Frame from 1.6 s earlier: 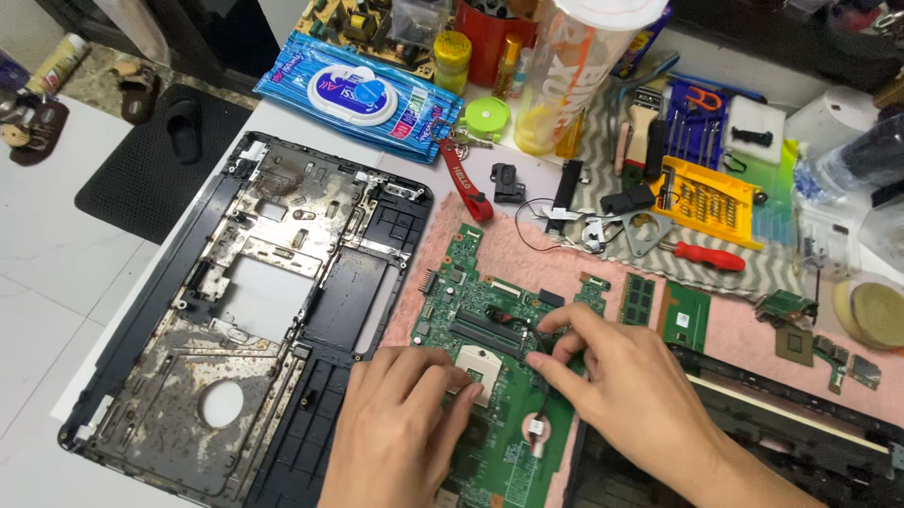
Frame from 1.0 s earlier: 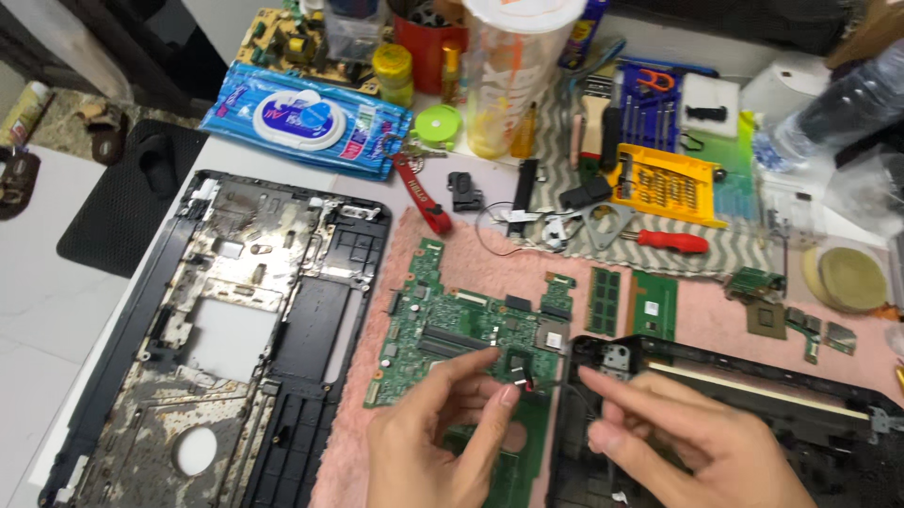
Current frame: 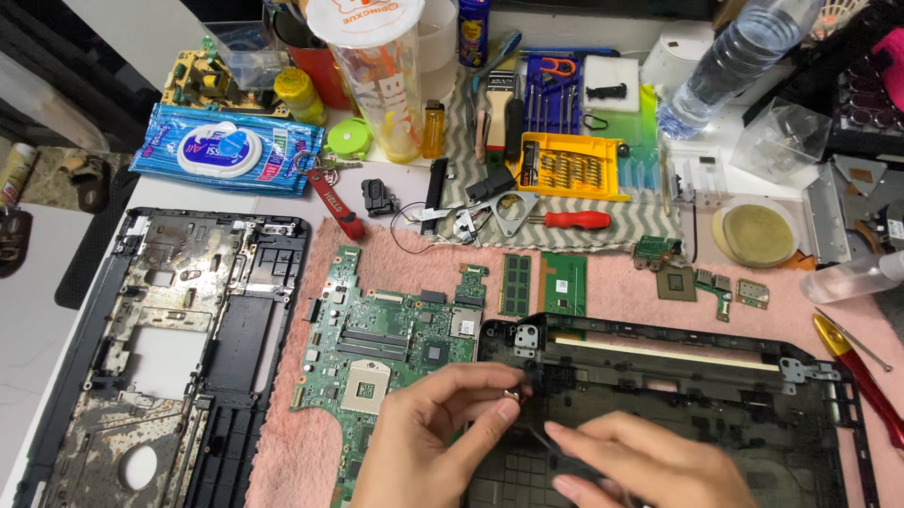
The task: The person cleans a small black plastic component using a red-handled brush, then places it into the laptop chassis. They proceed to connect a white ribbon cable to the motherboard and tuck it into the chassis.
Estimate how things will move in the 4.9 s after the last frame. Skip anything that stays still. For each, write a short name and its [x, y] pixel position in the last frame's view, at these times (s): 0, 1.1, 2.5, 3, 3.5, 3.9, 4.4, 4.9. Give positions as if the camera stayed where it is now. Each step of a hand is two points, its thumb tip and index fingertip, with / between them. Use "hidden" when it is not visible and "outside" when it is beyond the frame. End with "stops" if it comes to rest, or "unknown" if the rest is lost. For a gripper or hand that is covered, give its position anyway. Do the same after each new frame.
black power jack cable with red wires and white plug: [544, 439] [542, 404] [539, 392] [538, 389] [540, 392] [529, 406] [525, 398] [533, 437]
left hand: [515, 408]/[520, 384] [494, 353]/[502, 329] [501, 348]/[505, 343] [503, 354]/[498, 353] [503, 354]/[499, 341] [505, 343]/[488, 353] [494, 349]/[495, 352] [487, 349]/[481, 360]
right hand: [560, 478]/[545, 430] [588, 427]/[548, 414] [586, 430]/[547, 406] [581, 431]/[546, 406] [581, 430]/[546, 404] [565, 442]/[529, 426] [510, 407]/[513, 387] [513, 406]/[500, 378]

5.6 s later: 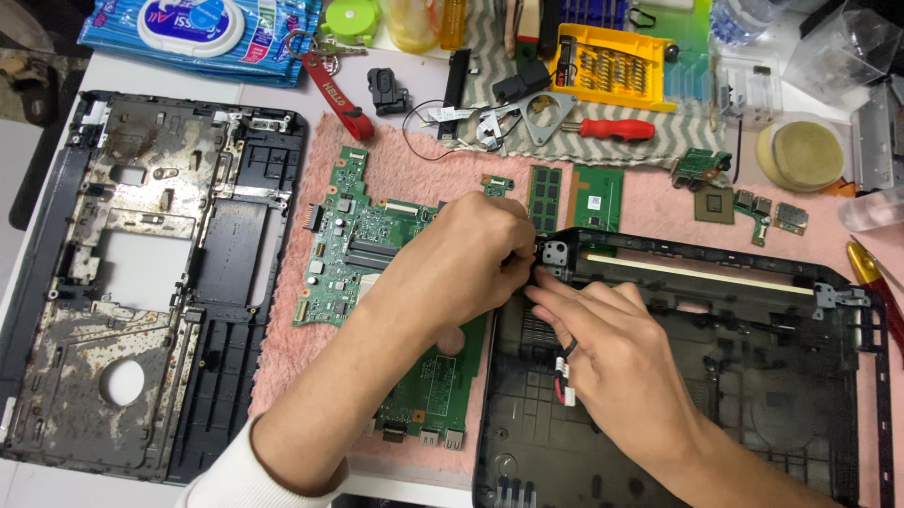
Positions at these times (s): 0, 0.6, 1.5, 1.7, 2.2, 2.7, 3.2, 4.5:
black power jack cable with red wires and white plug: [568, 347] [603, 327] [570, 301] [595, 296] [557, 288] [545, 285] hidden [600, 292]
left hand: [509, 261]/[503, 269] [533, 258]/[508, 267] [533, 262]/[520, 270] [531, 260]/[525, 260] [531, 262]/[523, 264] [522, 267]/[505, 282] [512, 271]/[510, 278] [539, 255]/[529, 233]
right hand: [582, 331]/[533, 288] [572, 292]/[570, 269] [584, 415]/[559, 301] [592, 279]/[584, 248] [553, 281]/[544, 260] [551, 274]/[546, 262] [566, 287]/[556, 280] [609, 297]/[590, 260]

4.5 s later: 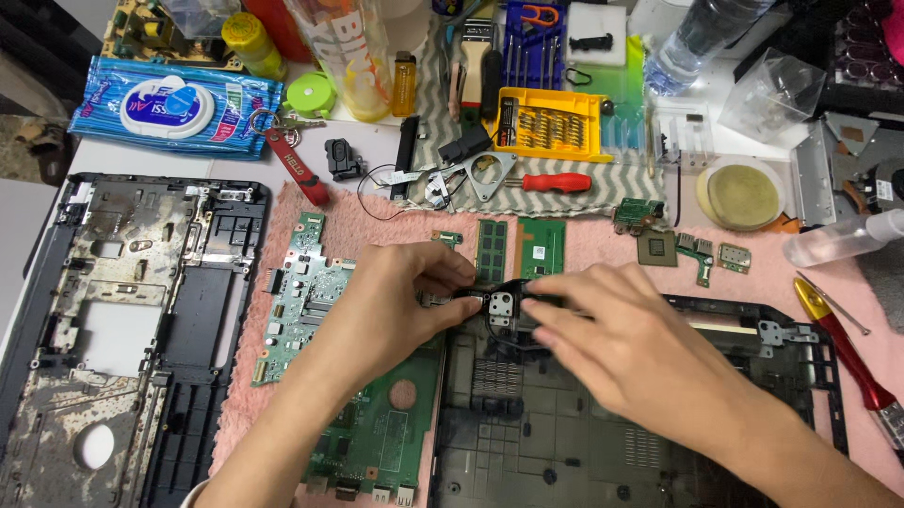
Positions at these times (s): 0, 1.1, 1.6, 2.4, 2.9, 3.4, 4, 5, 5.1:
small black laptop speaker: [343, 159] [343, 159] [343, 159] [343, 159] [350, 175] [357, 190] [370, 230] [399, 248] [398, 244]
small black laptop speaker: [463, 147] [463, 147] [461, 147] [500, 146] [500, 151] [505, 174] [518, 173] [544, 230] [531, 248]
triangular metal bracket: [487, 172] [487, 172] [487, 172] [469, 165] [454, 160] [489, 208] [494, 218] hidden hidden
left hand: [481, 308]/[473, 287] [406, 309]/[403, 315] [390, 307]/[388, 313] [393, 286]/[391, 274] [397, 206]/[377, 146] [351, 203]/[375, 179] [443, 199]/[439, 186] [455, 216]/[452, 250] [448, 209]/[449, 245]
right hand: [543, 349]/[526, 313] [539, 325]/[515, 308] [475, 158]/[454, 133] [501, 169]/[491, 135] [482, 180]/[482, 136] [513, 189]/[509, 155] [529, 177]/[509, 154] [554, 264]/[547, 212] [539, 271]/[536, 242]

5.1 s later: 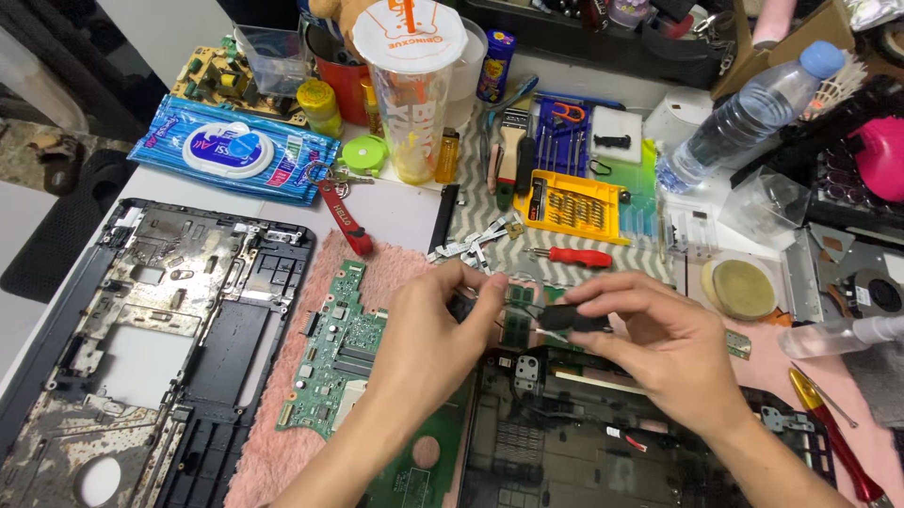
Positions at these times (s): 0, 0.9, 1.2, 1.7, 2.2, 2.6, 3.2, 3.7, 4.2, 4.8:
small black laptop speaker: [460, 305] [434, 337] [461, 431] outside outside outside outside outside outside outside
small black laptop speaker: [572, 319] [554, 362] [605, 419] outside outside outside outside outside stops
red-handled brush with yellow tip: [838, 444] [838, 444] [838, 444] [838, 444] [838, 444] [838, 444] [838, 444] outside outside outside
left hand: [501, 276]/[496, 308] [478, 290]/[481, 288] [512, 363]/[523, 349] outside outside outside outside/[560, 487] outside outside/[617, 498] outside
right hand: [577, 341]/[579, 314] [572, 363]/[572, 365] [629, 442]/[625, 433] outside outside outside outside outside outside outside

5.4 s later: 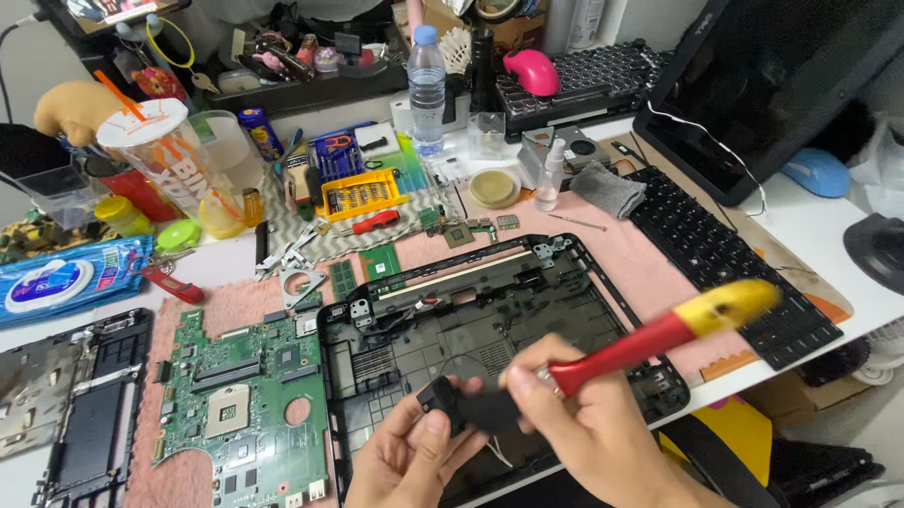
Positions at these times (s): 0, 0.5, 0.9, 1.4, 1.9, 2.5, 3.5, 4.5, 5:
small black laptop speaker: [442, 402] [450, 400] [450, 408] [465, 408] [472, 403] [484, 405] [467, 392] [460, 390] [464, 407]
red-handled brush with yellow tip: [610, 358] [599, 358] [636, 380] [653, 362] [658, 390] [666, 379] [654, 391] [663, 421] [672, 398]
left hand: [446, 420]/[458, 385] [459, 419]/[449, 388] [465, 424]/[449, 393] [476, 424]/[466, 397] [475, 426]/[473, 386] [482, 423]/[489, 390] [474, 405]/[463, 404] [461, 422]/[442, 359] [476, 428]/[468, 376]
right hand: [518, 383]/[508, 397] [518, 379]/[512, 398] [534, 379]/[523, 379] [549, 383]/[534, 395] [553, 402]/[536, 398] [561, 384]/[541, 377] [538, 384]/[517, 376] [524, 410]/[517, 397] [535, 412]/[529, 411]

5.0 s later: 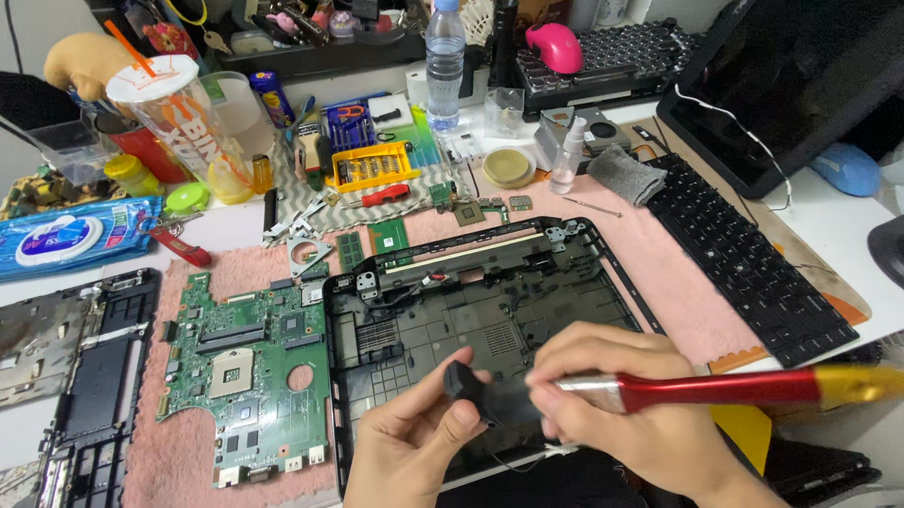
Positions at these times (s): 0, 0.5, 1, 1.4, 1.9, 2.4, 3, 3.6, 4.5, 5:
small black laptop speaker: [465, 385] [479, 390] [482, 390] [498, 402] [499, 409] [484, 394] [478, 382] [504, 413] [494, 415] [489, 428]
red-handled brush with yellow tip: [678, 391] [675, 415] [649, 452] [666, 443] [644, 463] [630, 469] [650, 422] [668, 430] [659, 371] [639, 425]
left hand: [475, 407]/[471, 355] [475, 410]/[484, 366] [477, 403]/[492, 380] [497, 415]/[508, 404] [509, 425]/[504, 414] [493, 402]/[487, 393] [483, 393]/[478, 377] [493, 413]/[517, 384] [503, 428]/[477, 347] [495, 437]/[473, 348]
right hand: [537, 394]/[530, 393] [539, 390]/[540, 380] [531, 431]/[525, 417] [541, 439]/[539, 433] [526, 454]/[520, 446] [525, 449]/[523, 446] [522, 398]/[524, 394] [527, 445]/[518, 423] [544, 381]/[552, 376] [533, 425]/[526, 418]

